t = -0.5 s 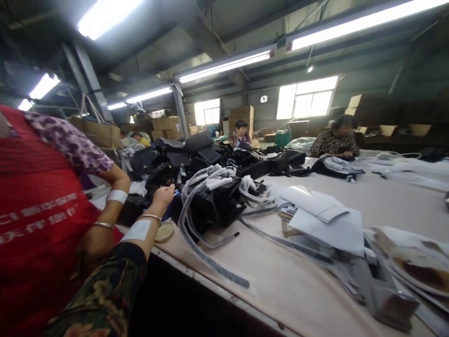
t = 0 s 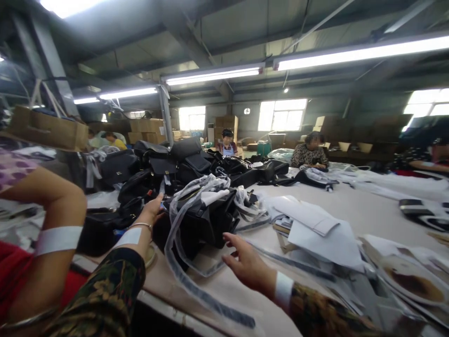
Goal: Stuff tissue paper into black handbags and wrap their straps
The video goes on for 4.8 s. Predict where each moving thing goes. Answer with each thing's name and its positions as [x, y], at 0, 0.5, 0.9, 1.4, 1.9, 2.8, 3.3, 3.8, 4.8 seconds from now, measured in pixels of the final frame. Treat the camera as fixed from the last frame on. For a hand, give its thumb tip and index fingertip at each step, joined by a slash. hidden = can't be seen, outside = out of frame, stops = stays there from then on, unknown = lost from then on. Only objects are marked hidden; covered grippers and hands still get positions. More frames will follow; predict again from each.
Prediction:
black handbag with gold zipper and plastic-wrapped straps: [196, 215] [204, 216] [224, 225] outside [330, 332] outside [325, 319] [324, 318] outside
left hand: [165, 193]/[166, 199] [186, 198]/[182, 198] [194, 207]/[190, 203] outside outside outside outside outside outside
right hand: [226, 256]/[223, 235] [218, 239]/[220, 232] [259, 249]/[259, 248] outside outside unknown

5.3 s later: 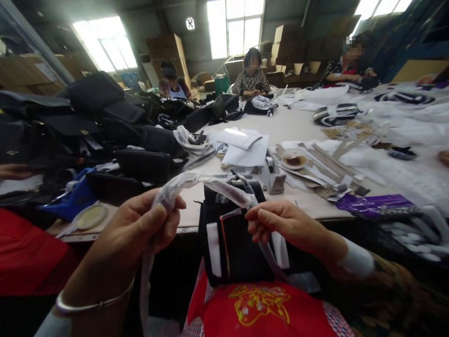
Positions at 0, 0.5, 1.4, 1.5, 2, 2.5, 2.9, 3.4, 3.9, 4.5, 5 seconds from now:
black handbag with gold zipper and plastic-wrapped straps: [242, 234] [239, 230] [235, 228] [235, 227] [234, 224] [236, 223] [236, 223] [237, 222] [232, 224] [237, 229] [237, 228]
left hand: [162, 210]/[181, 209] [179, 324]/[190, 304] [192, 267]/[206, 247] [197, 267]/[210, 251] [229, 227]/[230, 237] [233, 239]/[234, 253] [231, 237]/[233, 250] [219, 254]/[218, 271] [219, 232]/[220, 252] [223, 227]/[223, 238] [223, 220]/[224, 232]
right hand: [257, 214]/[247, 223] [221, 217]/[217, 227] [223, 208]/[224, 211] [222, 209]/[224, 212] [222, 209]/[222, 218] [225, 208]/[220, 211] [224, 210]/[220, 212] [223, 205]/[221, 206] [211, 208]/[208, 217] [227, 171]/[222, 176] [222, 168]/[217, 172]

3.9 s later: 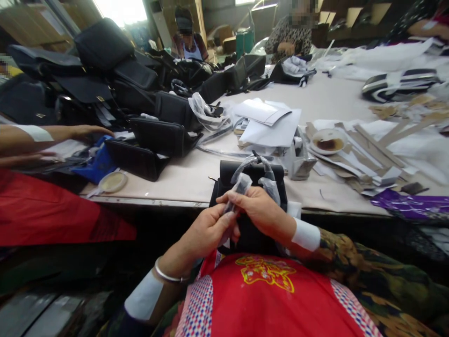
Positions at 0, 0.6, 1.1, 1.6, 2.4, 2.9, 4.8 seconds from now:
black handbag with gold zipper and plastic-wrapped straps: [251, 208] [257, 214] [259, 214] [255, 214] [249, 211] [250, 215] [257, 216]
left hand: [237, 214]/[236, 233] [242, 209]/[239, 220] [242, 202]/[242, 214] [247, 188]/[248, 205] [232, 153]/[231, 157] unknown
right hand: [230, 188]/[225, 196] [253, 148]/[246, 154] [250, 143]/[240, 149] [235, 157]/[235, 163] [224, 191]/[224, 206] [221, 255]/[233, 262] [222, 178]/[211, 179]

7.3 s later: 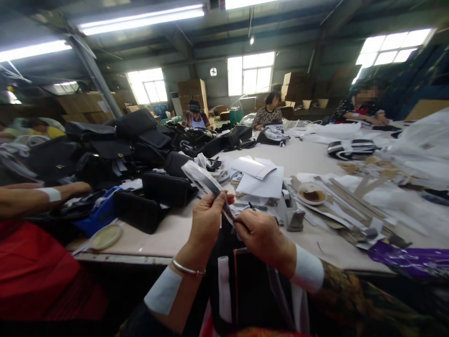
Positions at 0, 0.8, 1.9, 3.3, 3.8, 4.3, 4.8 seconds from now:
black handbag with gold zipper and plastic-wrapped straps: [256, 276] [261, 277] [257, 270] [256, 264] stops
left hand: [227, 192]/[226, 194] [233, 227]/[238, 225] [244, 255]/[242, 265] [235, 259]/[236, 264] [242, 271]/[246, 271] [234, 268]/[236, 274] [241, 272]/[243, 278]
right hand: [237, 223]/[240, 230] [241, 223]/[242, 232] [239, 245]/[249, 256] [238, 265]/[238, 275] [237, 257]/[240, 267] [236, 269]/[244, 278] [233, 264]/[234, 268]

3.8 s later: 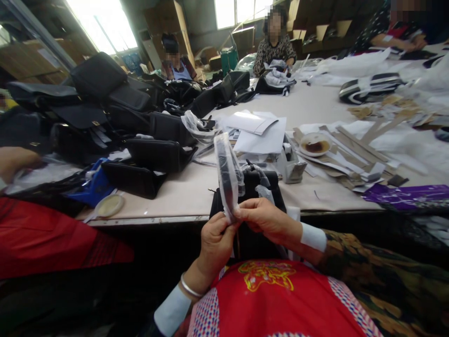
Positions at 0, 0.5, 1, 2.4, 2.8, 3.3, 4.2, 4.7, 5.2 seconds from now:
left hand: [239, 222]/[244, 221] [231, 220]/[234, 224] [238, 222]/[241, 226] [234, 224]/[236, 226] [239, 234]/[245, 237] [239, 223]/[243, 226] [242, 221]/[243, 233] [240, 232]/[245, 233] [244, 225]/[243, 229]
right hand: [234, 211]/[237, 219] [233, 220]/[242, 227] [230, 217]/[232, 220] [236, 231]/[239, 234] [235, 228]/[241, 232] [238, 238]/[238, 236] [243, 236]/[242, 236] [235, 214]/[242, 220] [234, 216]/[243, 227]

